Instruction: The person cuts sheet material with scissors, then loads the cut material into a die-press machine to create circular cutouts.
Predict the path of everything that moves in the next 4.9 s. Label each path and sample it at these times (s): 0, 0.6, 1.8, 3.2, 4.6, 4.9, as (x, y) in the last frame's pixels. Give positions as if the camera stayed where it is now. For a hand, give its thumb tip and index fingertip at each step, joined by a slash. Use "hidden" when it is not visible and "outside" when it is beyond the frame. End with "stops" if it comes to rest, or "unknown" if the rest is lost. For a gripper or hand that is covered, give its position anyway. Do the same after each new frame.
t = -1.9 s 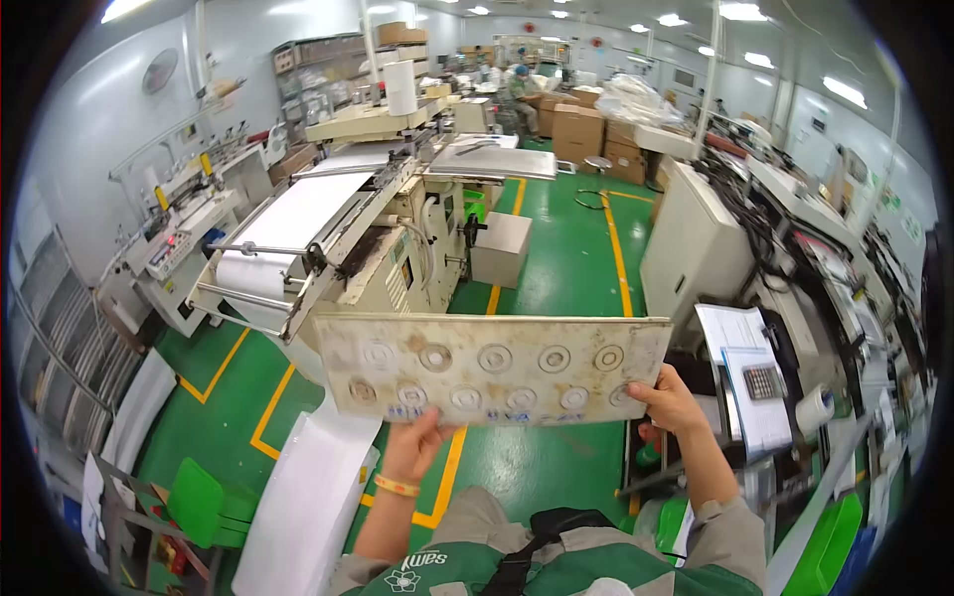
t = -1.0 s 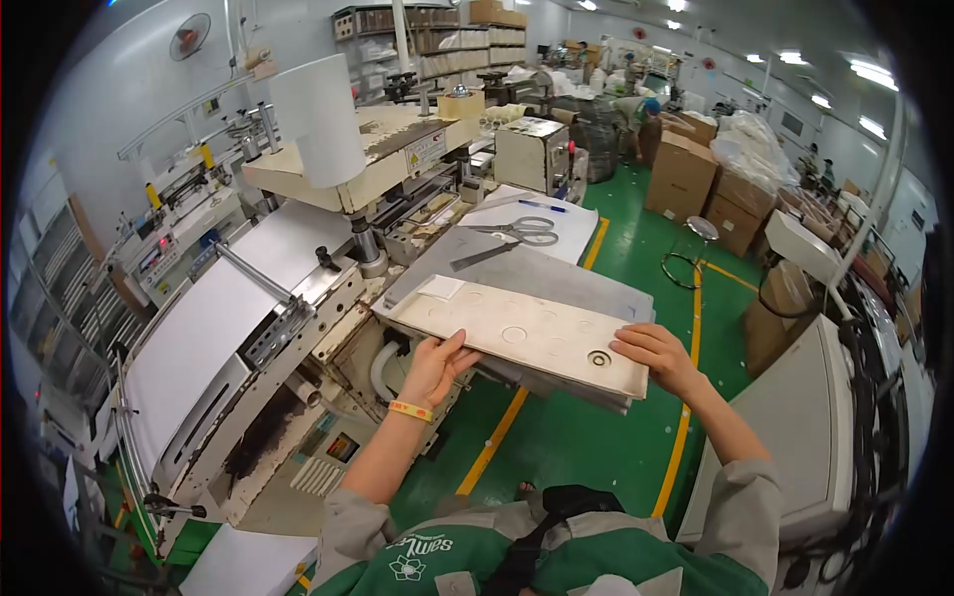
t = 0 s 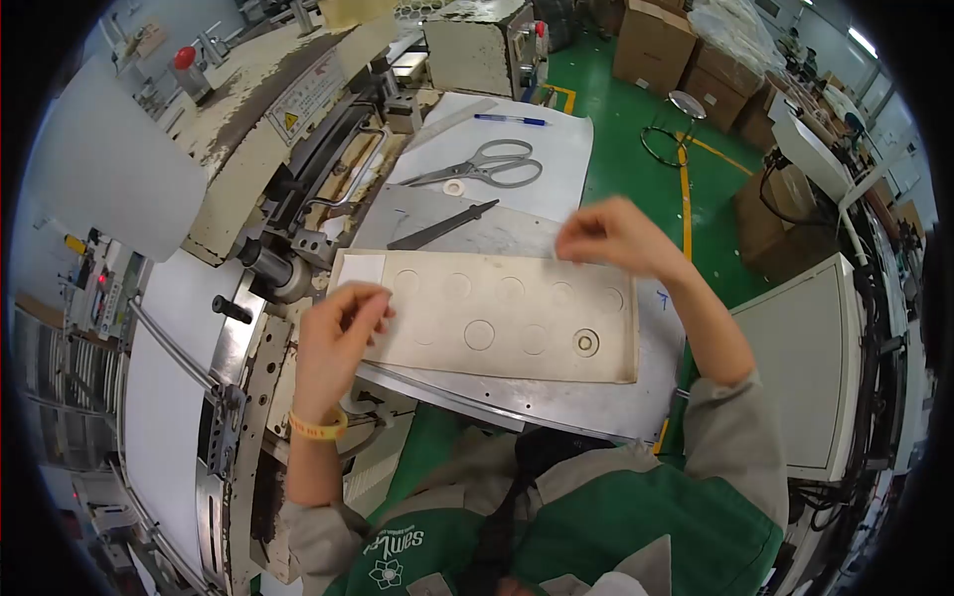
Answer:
large gray scissors: (474, 167) (474, 167) (474, 167) (745, 286) outside outside
left hand: (381, 299)/(387, 300) (461, 255)/(462, 251) (460, 189)/(446, 174) (593, 405)/(606, 347) (618, 542)/(615, 524) outside
right hand: (569, 251)/(565, 248) (594, 340)/(596, 334) (547, 227)/(550, 225) (735, 333)/(744, 286) outside outside

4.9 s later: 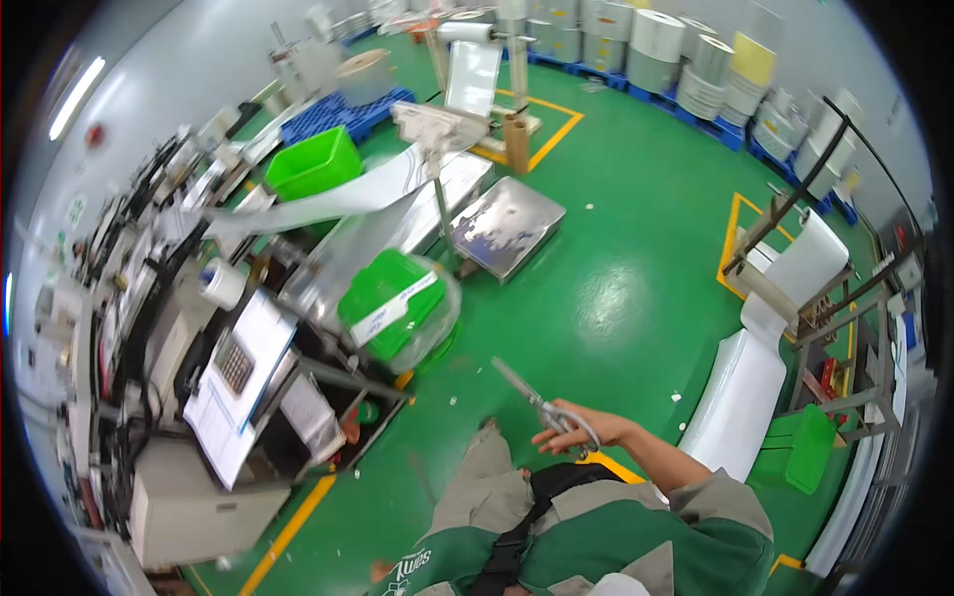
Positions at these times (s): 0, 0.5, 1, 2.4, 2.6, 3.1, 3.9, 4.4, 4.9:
large gray scissors: (546, 410) (720, 267) (759, 157) (867, 184) (874, 196) (872, 192) (845, 194) stops
left hand: (396, 511)/(395, 512) (533, 211)/(526, 211) (645, 153)/(639, 156) (836, 158)/(833, 159) (865, 166)/(865, 167) (854, 179)/(852, 181) (841, 182)/(839, 182) stops
right hand: (554, 445)/(543, 424) (717, 267)/(712, 278) (753, 151)/(755, 158) (866, 180)/(864, 182) (874, 192)/(872, 195) (871, 188)/(869, 192) (848, 194)/(843, 195) (846, 187)/(842, 188) (843, 185)/(840, 187)

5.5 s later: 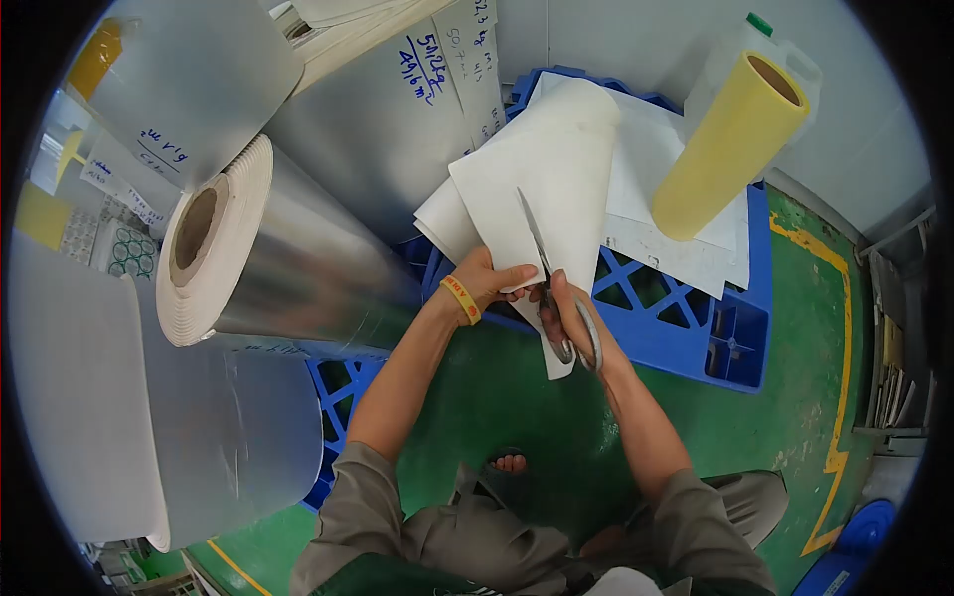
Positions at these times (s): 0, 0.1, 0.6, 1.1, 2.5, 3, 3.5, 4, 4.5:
large gray scissors: (549, 291) (551, 286) (557, 261) (549, 242) hidden hidden hidden hidden hidden
left hand: (536, 270)/(534, 268) (531, 270)/(531, 268) (519, 205)/(516, 202) (523, 221)/(524, 217) unknown
right hand: (560, 267)/(537, 305) (556, 269)/(542, 308) (552, 246)/(542, 289) (546, 213)/(527, 250) unknown

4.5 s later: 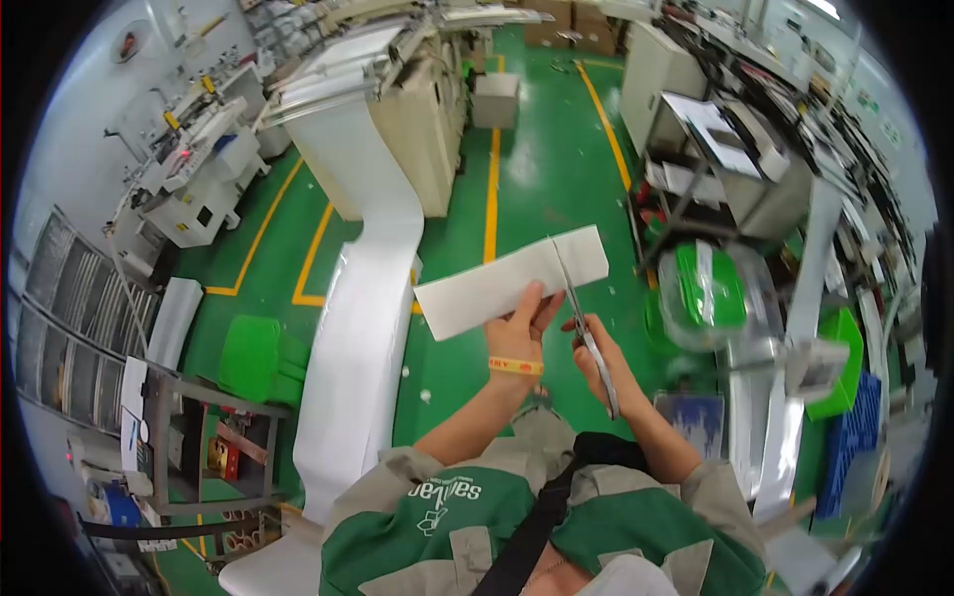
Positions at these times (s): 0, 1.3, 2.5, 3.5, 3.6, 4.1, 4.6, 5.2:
large gray scissors: (581, 328) (494, 6) outside outside outside outside outside outside
long white sheet strip: (511, 283) (469, 12) stops
short glossy white tape strip: hidden hidden hidden hidden hidden outside outside (472, 5)
left hand: (534, 288)/(531, 279) (482, 7)/(478, 9) outside outside outside outside outside (472, 6)/(471, 9)
right hand: (569, 356)/(571, 328) (491, 3)/(498, 15) outside outside outside outside outside outside/(508, 1)

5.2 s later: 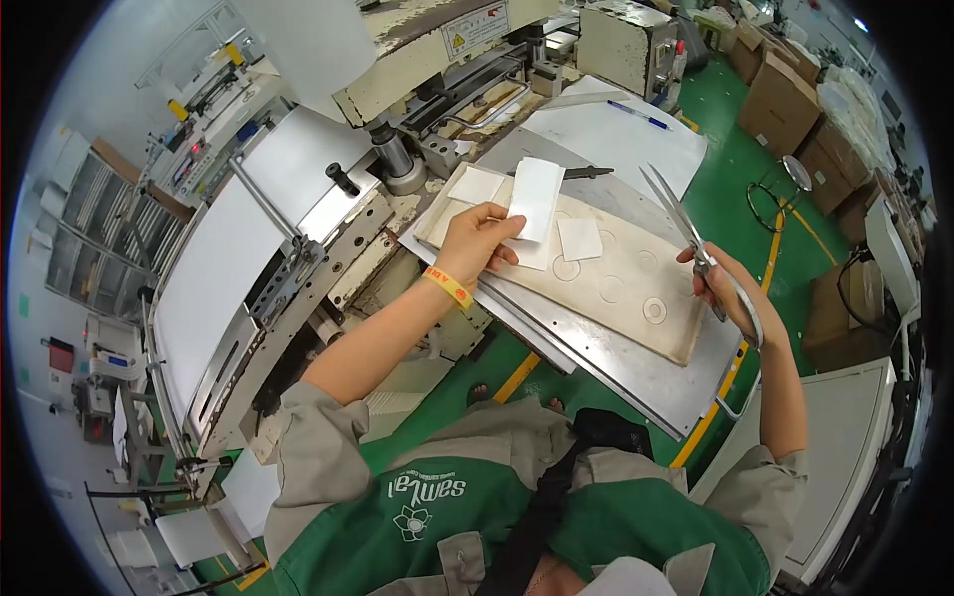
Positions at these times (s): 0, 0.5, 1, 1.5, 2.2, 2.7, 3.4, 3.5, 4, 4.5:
large gray scissors: (701, 256) (720, 262) (730, 265) (731, 276) (660, 229) (507, 197) (485, 184) (483, 186) (481, 195) (496, 195)
long white sheet strip: (534, 247) (534, 247) (534, 247) (533, 217) (482, 126) (500, 169) (497, 173) (498, 174) (486, 206) (488, 206)
short glossy white tape strip: (534, 200) (537, 210) (539, 214) (537, 211) (499, 125) (514, 159) (504, 162) (505, 163) (495, 196) (496, 198)
left hand: (521, 218)/(515, 224) (524, 234)/(512, 241) (525, 245)/(512, 250) (531, 240)/(485, 231) (499, 141)/(498, 141) (519, 173)/(523, 169) (513, 170)/(513, 166) (514, 171)/(514, 169) (519, 190)/(523, 192) (524, 195)/(527, 197)
right hand: (713, 260)/(686, 264) (724, 271)/(692, 273) (727, 277)/(693, 273) (711, 285)/(689, 273) (676, 270)/(648, 250) (544, 258)/(564, 233) (531, 231)/(553, 233) (530, 228)/(552, 237) (530, 214)/(559, 269) (530, 187)/(560, 251)

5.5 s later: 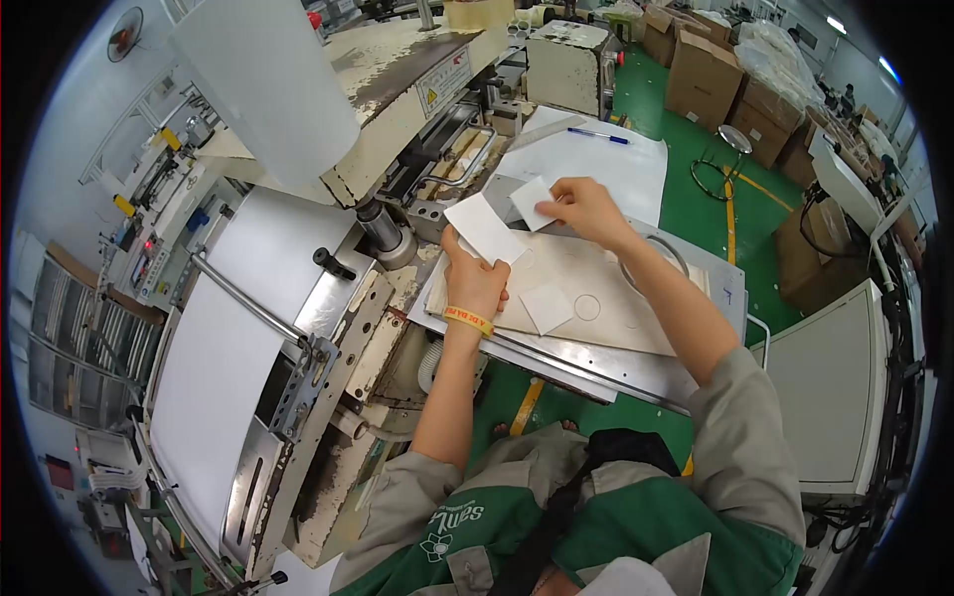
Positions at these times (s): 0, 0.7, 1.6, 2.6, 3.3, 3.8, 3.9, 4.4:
white adhesive square piece: (535, 203) (639, 219) (663, 267) (693, 329) (691, 323) (684, 323) (682, 323) (674, 323)
small translucent backing liner: hidden hidden hidden (753, 280) (742, 303) (736, 280) (723, 253) (562, 194)
left hand: (500, 263)/(452, 230) (613, 245)/(618, 245) (652, 272)/(653, 267) (648, 334)/(657, 331) (650, 326)/(657, 321) (677, 376)/(704, 325) (681, 382)/(699, 326) (651, 364)/(658, 340)
right hand: (541, 211)/(551, 211) (649, 256)/(647, 245) (676, 280)/(668, 268) (762, 290)/(757, 290) (749, 315)/(745, 316) (743, 290)/(741, 287) (734, 266)/(730, 265) (599, 209)/(587, 196)

